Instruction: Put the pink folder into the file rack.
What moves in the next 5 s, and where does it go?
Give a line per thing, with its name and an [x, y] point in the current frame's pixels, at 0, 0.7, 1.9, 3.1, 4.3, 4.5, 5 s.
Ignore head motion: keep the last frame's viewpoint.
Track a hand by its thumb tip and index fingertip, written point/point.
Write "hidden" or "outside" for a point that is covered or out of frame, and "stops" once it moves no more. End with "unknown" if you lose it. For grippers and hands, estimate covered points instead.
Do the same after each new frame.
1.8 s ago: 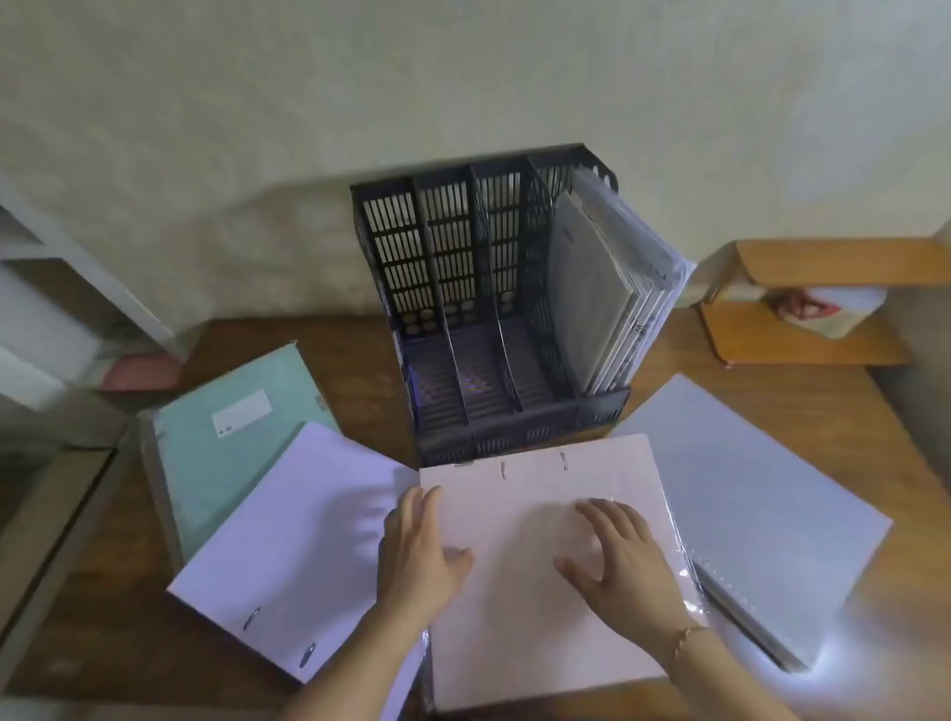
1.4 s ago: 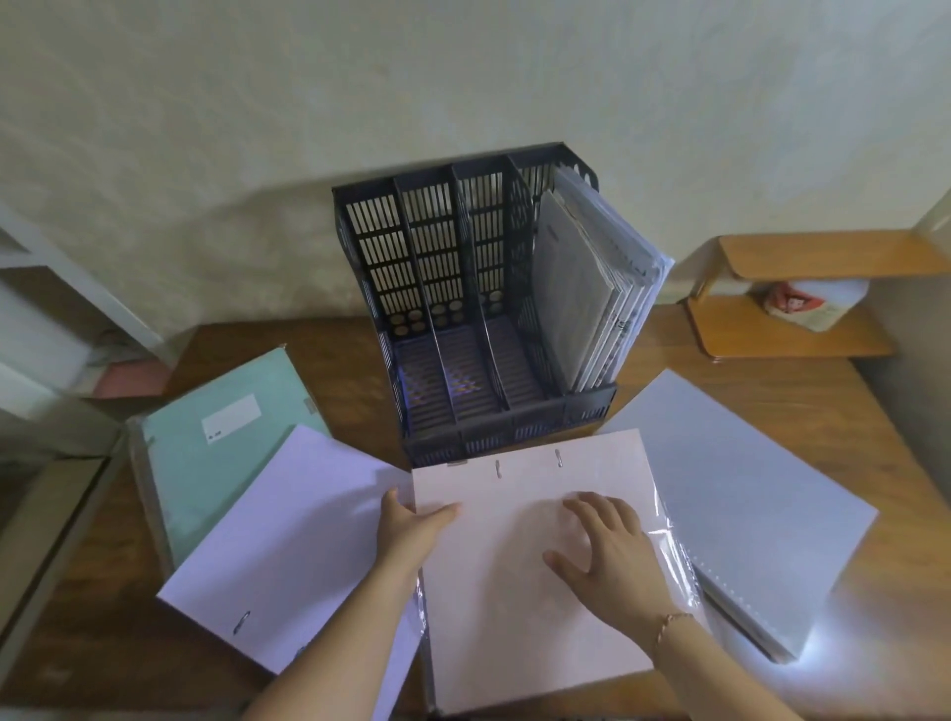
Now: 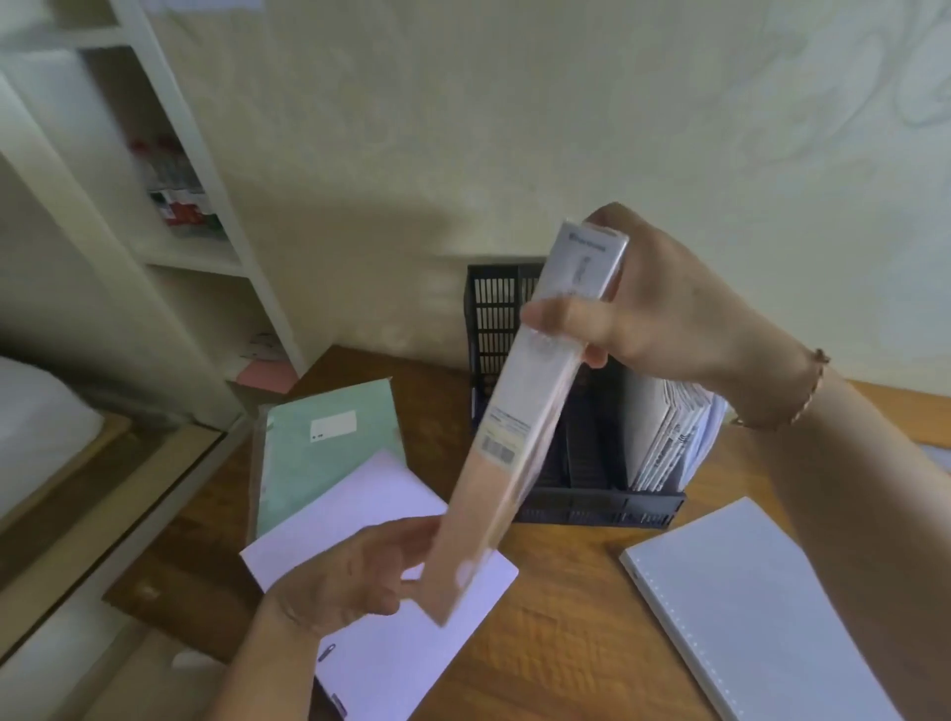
pink ring binder: [517, 416] [546, 401] [543, 355] [547, 339] [476, 315] [515, 335] [512, 338]
left hand: [431, 575]/[457, 516] [491, 476]/[495, 446] [491, 495]/[481, 477] [474, 471]/[471, 470] [484, 269]/[480, 244] [484, 306]/[482, 256] [501, 283]/[543, 224]
right hand: [517, 313]/[564, 268] [522, 330]/[516, 250] [514, 480]/[510, 490] [503, 470]/[503, 469] [479, 336]/[490, 272] [475, 410]/[517, 366] [460, 449]/[519, 394]

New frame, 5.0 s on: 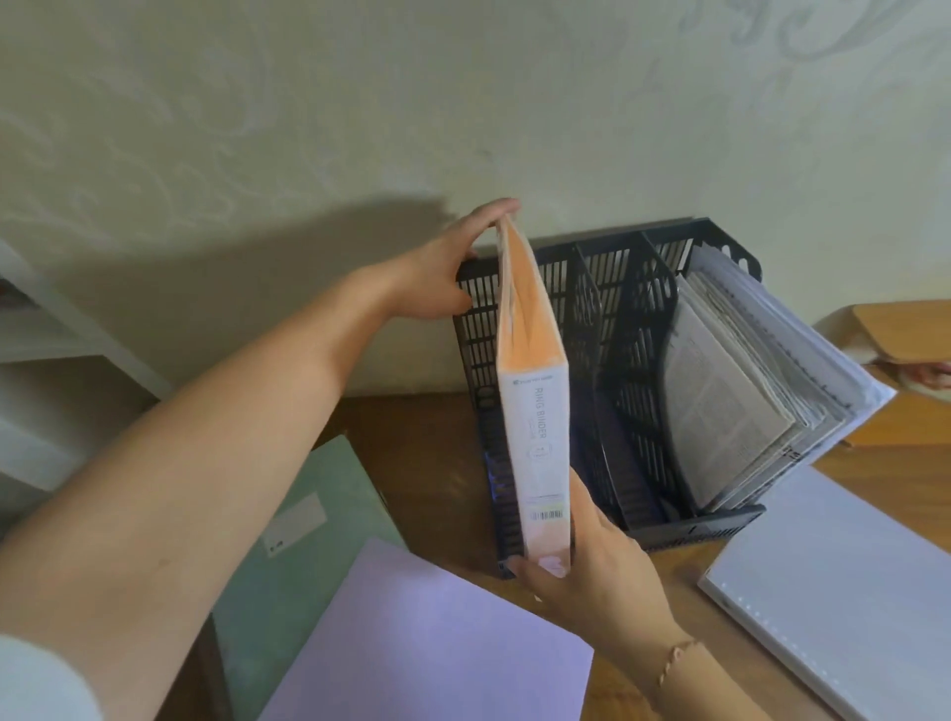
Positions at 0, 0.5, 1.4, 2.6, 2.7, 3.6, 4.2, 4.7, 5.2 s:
pink ring binder: [532, 387] [526, 347] [518, 363] [487, 385] [495, 395] [481, 419] [525, 444] [507, 448] [500, 456]
left hand: [481, 301]/[521, 205] [456, 195]/[460, 177] [479, 202]/[484, 189] [499, 213]/[493, 226] [506, 229]/[496, 240] [492, 277]/[520, 275] [500, 258]/[488, 252] [468, 287]/[466, 280] [481, 277]/[476, 286]
right hand: [503, 561]/[555, 454] [557, 527]/[555, 465] [528, 525]/[535, 478] [485, 513]/[513, 420] [480, 520]/[510, 428] [475, 544]/[504, 483] [545, 563]/[532, 512] [551, 577]/[527, 521] [518, 534]/[475, 452]

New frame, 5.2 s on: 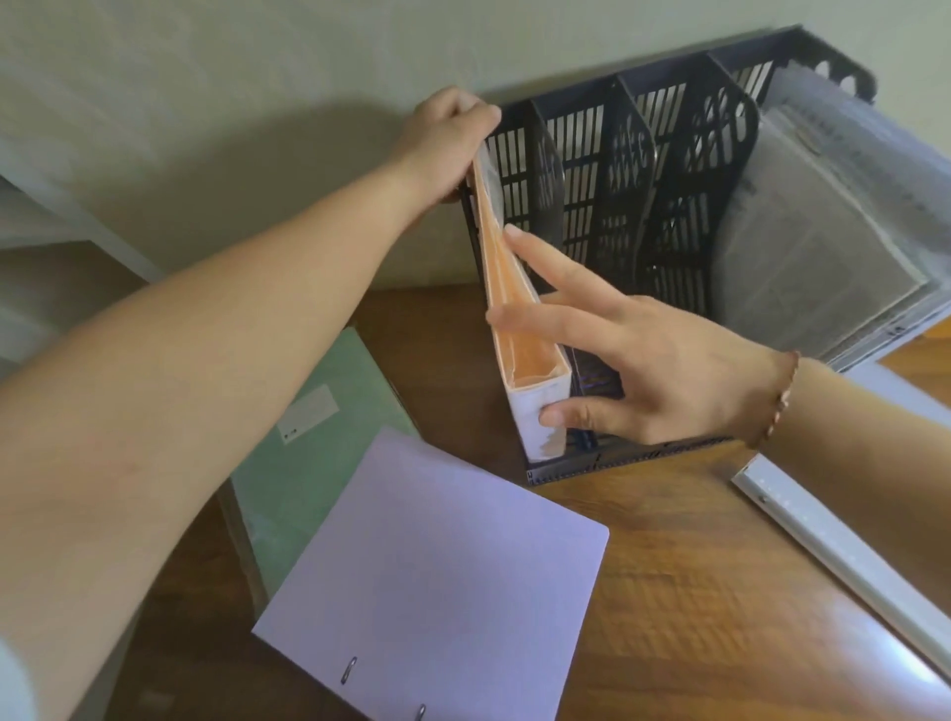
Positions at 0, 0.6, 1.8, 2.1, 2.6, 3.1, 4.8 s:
pink ring binder: [520, 320] [533, 301] [529, 286] [539, 285] [536, 277] [538, 272] hidden
left hand: [500, 109]/[494, 126] [516, 358]/[483, 269] [557, 355]/[526, 359] [553, 361]/[520, 365] [550, 352]/[522, 356] [528, 364]/[507, 374] unknown
right hand: [539, 407]/[489, 313] [568, 487]/[582, 438] [553, 446]/[547, 450] [569, 478]/[554, 453] [567, 455]/[561, 456] [573, 382]/[537, 367] unknown

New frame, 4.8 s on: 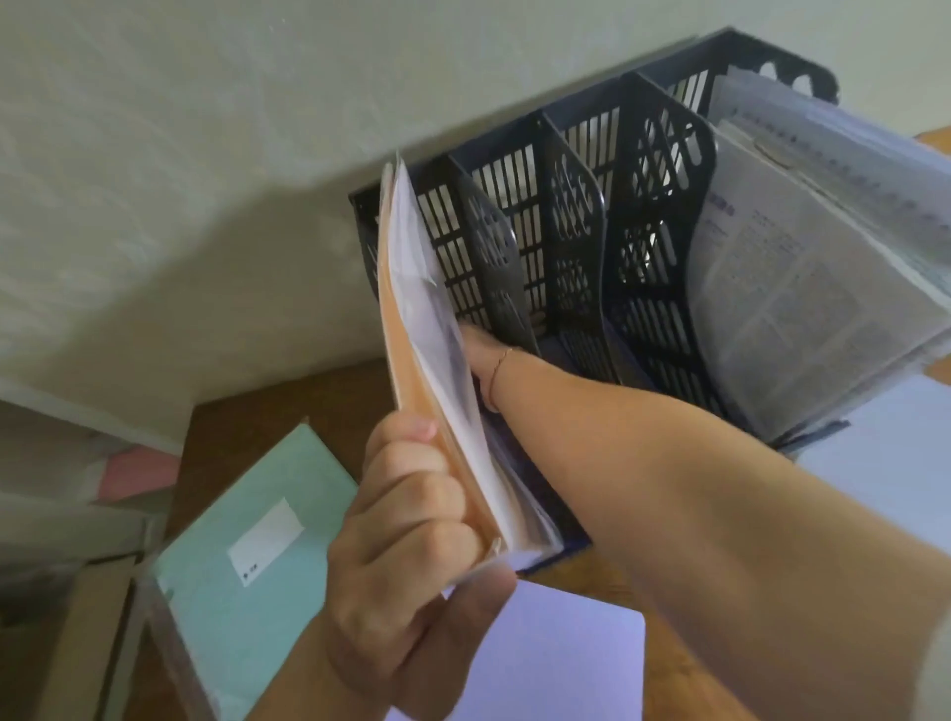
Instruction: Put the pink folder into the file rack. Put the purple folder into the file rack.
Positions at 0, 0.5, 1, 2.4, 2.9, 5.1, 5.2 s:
purple ring binder: [550, 662] [550, 662] [550, 662] [550, 662] outside hidden hidden

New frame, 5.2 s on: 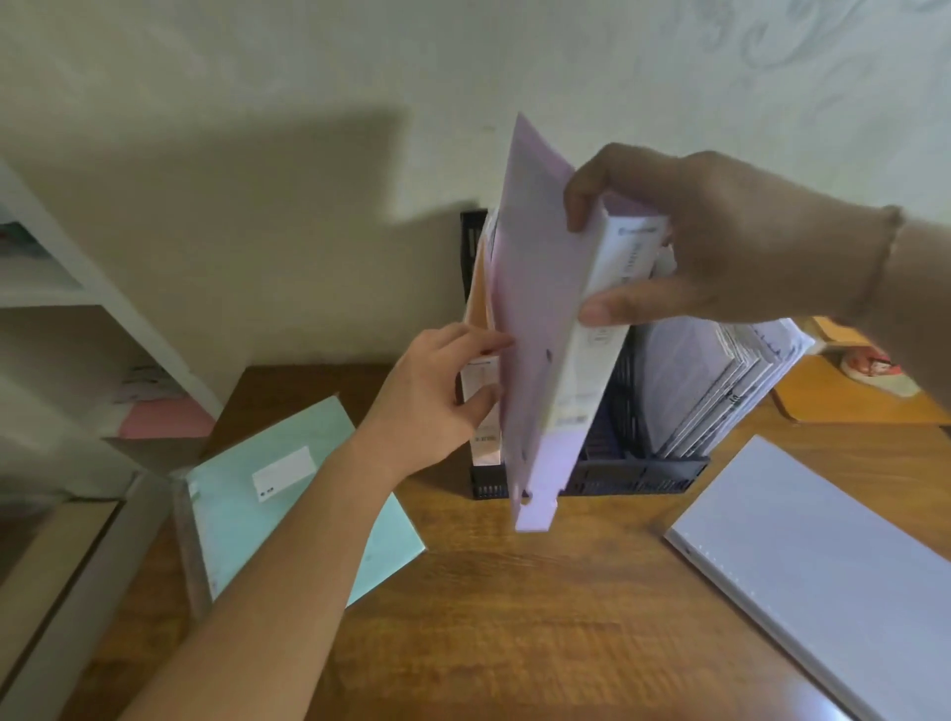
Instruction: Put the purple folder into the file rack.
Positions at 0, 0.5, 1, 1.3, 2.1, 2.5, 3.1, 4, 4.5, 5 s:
purple ring binder: [565, 320] [527, 305] [529, 293] [534, 293] [516, 300] [507, 301] [554, 319] [528, 346] [558, 311] [586, 299]
left hand: [500, 386]/[510, 335] [518, 377]/[502, 334] [515, 368]/[490, 321] [508, 379]/[485, 337] [508, 381]/[477, 342] [507, 382]/[485, 321] [521, 379]/[499, 317] [525, 402]/[505, 309] [575, 371]/[503, 310] [584, 403]/[520, 320]
right hand: [569, 316]/[561, 220] [520, 319]/[513, 243] [524, 334]/[528, 215] [523, 480]/[531, 440] [516, 446]/[522, 447] [526, 455]/[522, 450] [497, 208]/[527, 245] [500, 247]/[515, 305] [495, 243]/[485, 220] [520, 233]/[518, 199]

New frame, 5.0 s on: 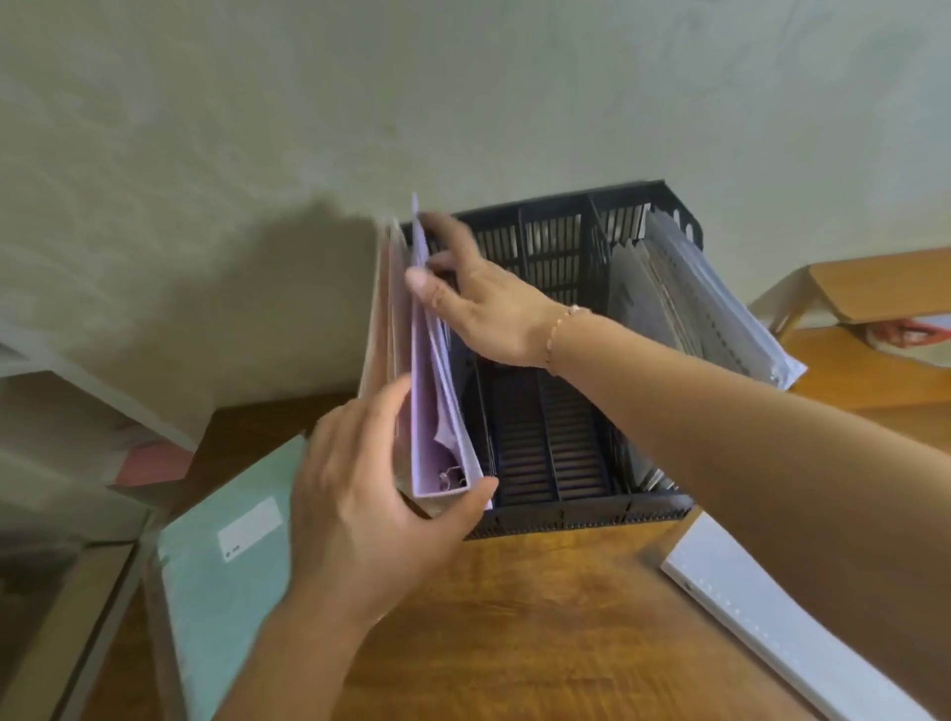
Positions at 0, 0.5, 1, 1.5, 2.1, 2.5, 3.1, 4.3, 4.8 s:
purple ring binder: [438, 387] [432, 381] [414, 372] [465, 383] [435, 406] [436, 414] [436, 407] stops
left hand: [496, 484]/[421, 376] [426, 244]/[377, 271] [382, 213]/[356, 254] [429, 213]/[431, 227] [394, 235]/[401, 252] [393, 241]/[401, 262] [421, 234]/[418, 260] [417, 238]/[410, 264] [417, 238]/[406, 265]
right hand: [409, 267]/[417, 218] [456, 530]/[487, 496] [450, 508]/[476, 479] [476, 521]/[497, 480] [506, 524]/[506, 521] [496, 530]/[504, 523] [480, 509]/[486, 471] [484, 532]/[509, 532] [486, 528]/[504, 532]

